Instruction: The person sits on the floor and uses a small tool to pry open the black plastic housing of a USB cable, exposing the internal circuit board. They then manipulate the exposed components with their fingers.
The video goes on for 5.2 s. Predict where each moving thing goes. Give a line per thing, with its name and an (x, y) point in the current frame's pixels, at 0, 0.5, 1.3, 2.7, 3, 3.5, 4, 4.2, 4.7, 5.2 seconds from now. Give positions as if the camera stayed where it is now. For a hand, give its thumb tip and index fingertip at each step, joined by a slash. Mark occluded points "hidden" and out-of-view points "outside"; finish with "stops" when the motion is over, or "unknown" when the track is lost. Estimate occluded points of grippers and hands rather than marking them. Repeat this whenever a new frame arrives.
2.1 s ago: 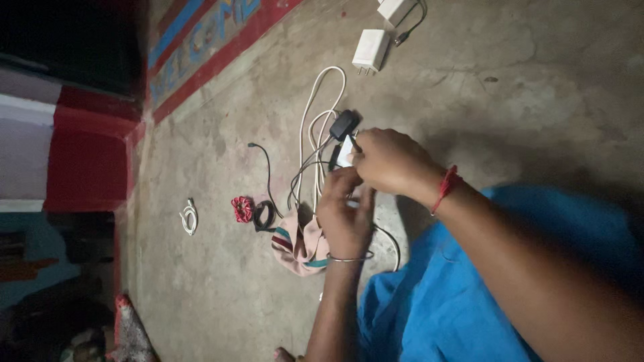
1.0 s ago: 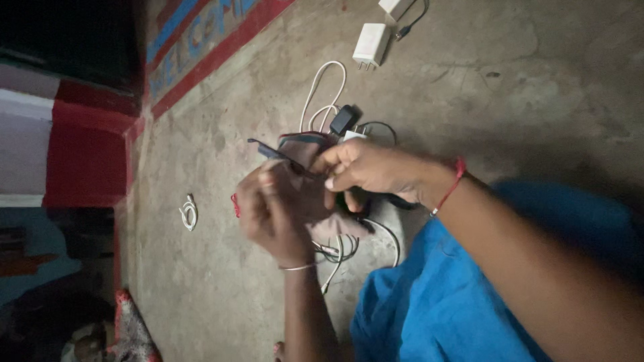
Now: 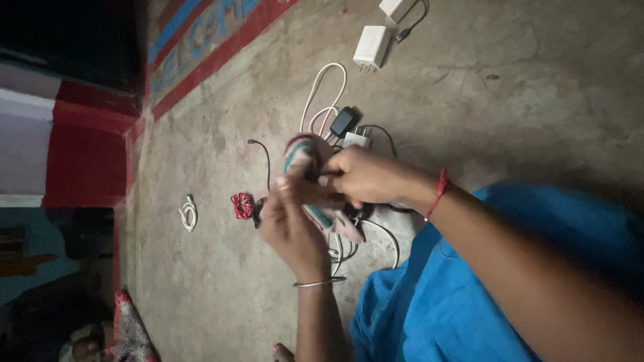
black flexible neckband cable with plastic end housings: (390, 207) (389, 207) (376, 198) (380, 201) (382, 197) (416, 185) (417, 176) (419, 174) stops
left hand: (283, 183)/(296, 172) (310, 178)/(295, 176) (283, 180)/(297, 182) (299, 178)/(301, 171) (300, 179)/(304, 176) (299, 177)/(294, 172) (286, 178)/(303, 196) (312, 178)/(308, 182) (298, 179)/(308, 183) (289, 183)/(305, 172)
right hand: (326, 184)/(330, 196) (327, 183)/(329, 197) (330, 195)/(337, 208) (330, 187)/(343, 201) (330, 189)/(334, 202) (335, 194)/(336, 195) (344, 186)/(329, 183) (329, 182)/(333, 182) (342, 182)/(326, 176) (337, 181)/(323, 178)

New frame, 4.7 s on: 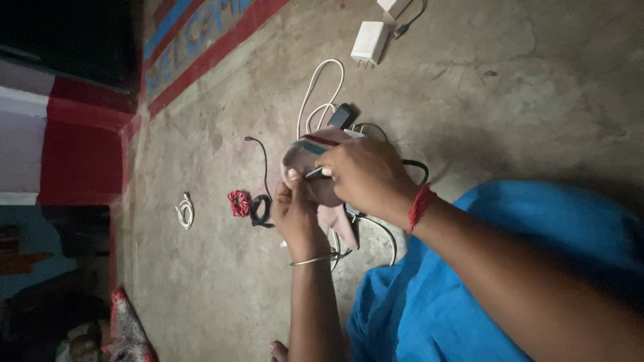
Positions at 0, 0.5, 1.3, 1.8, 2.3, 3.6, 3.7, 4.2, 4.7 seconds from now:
black flexible neckband cable with plastic end housings: (415, 164) (418, 165) (417, 170) (368, 184) (364, 187) (369, 190) (369, 190) (377, 206) (374, 201)
pink cloth with teal and maroon stripes: (317, 179) (319, 181) (304, 186) (324, 189) (322, 187) (314, 191) (314, 192) (319, 188) (317, 193)
left hand: (293, 174)/(304, 177) (285, 177)/(300, 166) (260, 183)/(271, 168) (307, 178)/(299, 166) (308, 175)/(299, 162) (295, 180)/(290, 171) (290, 181)/(290, 172) (311, 179)/(308, 168) (301, 185)/(306, 172)
right hand: (337, 175)/(322, 170) (332, 174)/(319, 171) (330, 179)/(330, 177) (328, 172)/(339, 188) (329, 161)/(329, 179) (324, 185)/(321, 187) (323, 189)/(321, 192) (323, 191)/(338, 188) (330, 194)/(337, 195)

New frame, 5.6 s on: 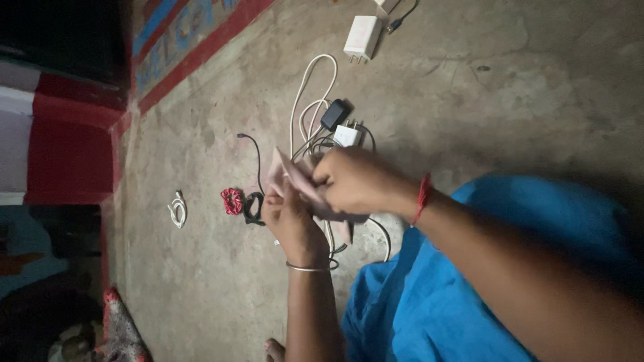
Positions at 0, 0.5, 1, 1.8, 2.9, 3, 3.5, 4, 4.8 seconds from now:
black flexible neckband cable with plastic end housings: (362, 196) (360, 197) (357, 197) (359, 206) (356, 110) (362, 115) (363, 183) (368, 187) (354, 216)
pink cloth with teal and maroon stripes: (310, 189) (312, 182) (312, 191) (329, 199) (365, 181) (369, 182) (368, 190) (338, 171) (370, 186)
left hand: (291, 176)/(298, 169) (305, 176)/(301, 167) (294, 180)/(291, 163) (304, 178)/(318, 159) (359, 130)/(365, 153) (365, 139)/(370, 156) (322, 163)/(352, 158) (319, 160)/(324, 146) (338, 151)/(357, 150)
right hand: (320, 194)/(322, 196) (315, 179)/(335, 184) (318, 191)/(329, 194) (301, 171)/(312, 161) (358, 96)/(350, 98) (362, 88)/(356, 94) (350, 106)/(345, 115) (314, 134)/(317, 133) (341, 116)/(345, 128)

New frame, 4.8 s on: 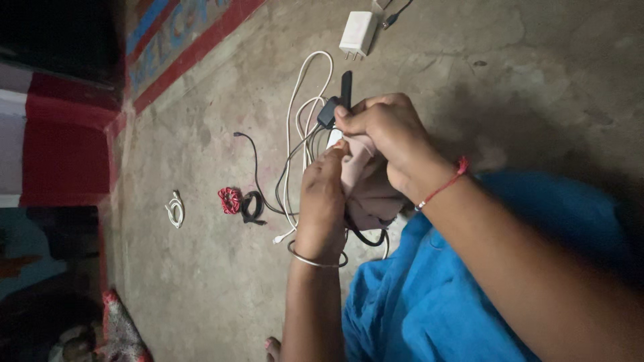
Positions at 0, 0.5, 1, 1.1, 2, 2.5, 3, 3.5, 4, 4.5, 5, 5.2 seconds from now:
black flexible neckband cable with plastic end housings: (352, 216) (381, 145) (385, 171) (381, 175) (324, 230) (324, 161) (336, 146) (350, 157) (347, 166) (328, 143) (382, 122) (385, 133)
pink cloth with teal and maroon stripes: (368, 186) (400, 186) (393, 201) (389, 207) (329, 189) (350, 206) (364, 199) (373, 206) (363, 221) (354, 208) (397, 189) (399, 197)
left hand: (336, 151)/(354, 150) (381, 152)/(399, 169) (382, 190)/(387, 210) (378, 200)/(381, 218) (286, 166)/(295, 157) (322, 171)/(340, 170) (335, 166)/(345, 180) (348, 183)/(346, 206) (336, 201)/(339, 219) (330, 167)/(344, 179) (384, 150)/(379, 168) (383, 168)/(379, 187)
right hand: (338, 116)/(343, 128) (387, 66)/(388, 74) (425, 42)/(423, 50) (427, 43)/(427, 51) (310, 164)/(318, 161) (313, 156)/(318, 160) (326, 136)/(335, 138) (352, 104)/(355, 105) (396, 53)/(404, 57) (322, 135)/(316, 158) (386, 89)/(381, 92) (395, 86)/(389, 87)

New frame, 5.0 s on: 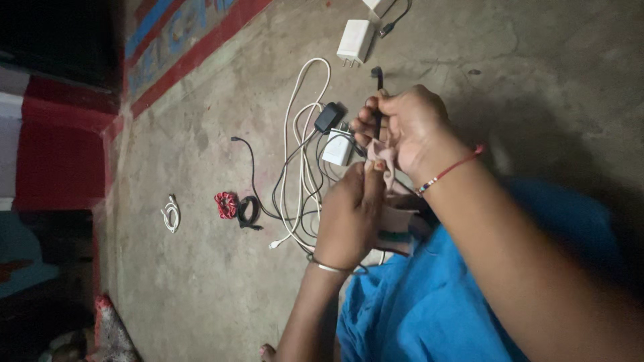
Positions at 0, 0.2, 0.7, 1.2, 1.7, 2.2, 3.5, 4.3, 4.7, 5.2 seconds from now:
black flexible neckband cable with plastic end housings: (376, 136) (380, 147) (382, 145) (335, 134) (380, 116) (394, 87) (381, 75) (354, 98) (347, 95) (358, 81)
pink cloth with teal and maroon stripes: (390, 206) (393, 215) (382, 231) (364, 220) (393, 221) (365, 224) (391, 205) (362, 209) (366, 211) (353, 204)
left hand: (377, 167)/(372, 184) (376, 186)/(373, 204) (361, 225)/(373, 227) (341, 193)/(359, 200) (367, 206)/(381, 212) (301, 205)/(319, 200) (367, 185)/(376, 186) (336, 183)/(345, 179) (353, 198)/(348, 172) (331, 177)/(333, 190)
right hand: (381, 101)/(376, 104) (389, 97)/(384, 98) (400, 79)/(394, 79) (330, 130)/(318, 156) (385, 66)/(373, 77) (391, 56)/(384, 80) (379, 71)/(364, 93) (332, 108)/(328, 132) (326, 112)/(323, 138) (316, 126)/(327, 148)

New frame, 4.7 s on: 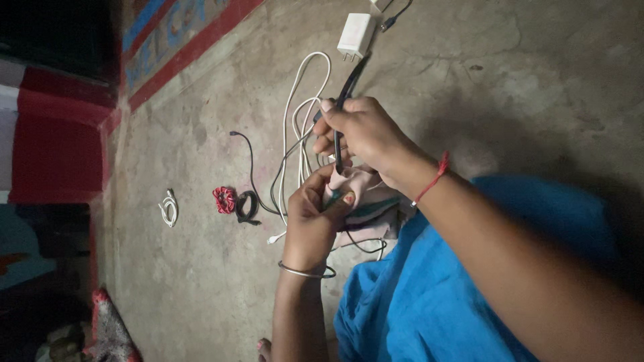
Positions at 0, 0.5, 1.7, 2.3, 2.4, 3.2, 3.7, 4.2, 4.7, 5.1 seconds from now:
black flexible neckband cable with plastic end housings: (347, 88) (359, 75) (429, 16) (455, 6) outside (332, 62) (410, 19) (456, 10) (322, 67) (326, 80)
pink cloth with teal and maroon stripes: (364, 206) (351, 199) (362, 220) (336, 245) (320, 252) (352, 203) (357, 210) (333, 236) (337, 241) (337, 241)
left hand: (351, 193)/(347, 166) (330, 172)/(332, 185) (327, 214)/(334, 209) (283, 244)/(289, 242) (266, 245)/(272, 244) (325, 174)/(336, 167) (337, 190)/(344, 189) (295, 251)/(293, 251) (317, 181)/(337, 177) (339, 182)/(350, 184)
right hand: (326, 106)/(323, 132) (315, 120)/(327, 143) (383, 70)/(369, 87) (407, 49)/(395, 63) (422, 36)/(408, 51) (310, 133)/(299, 161) (373, 71)/(360, 83) (426, 31)/(403, 51) (311, 127)/(306, 157) (308, 139)/(309, 168)

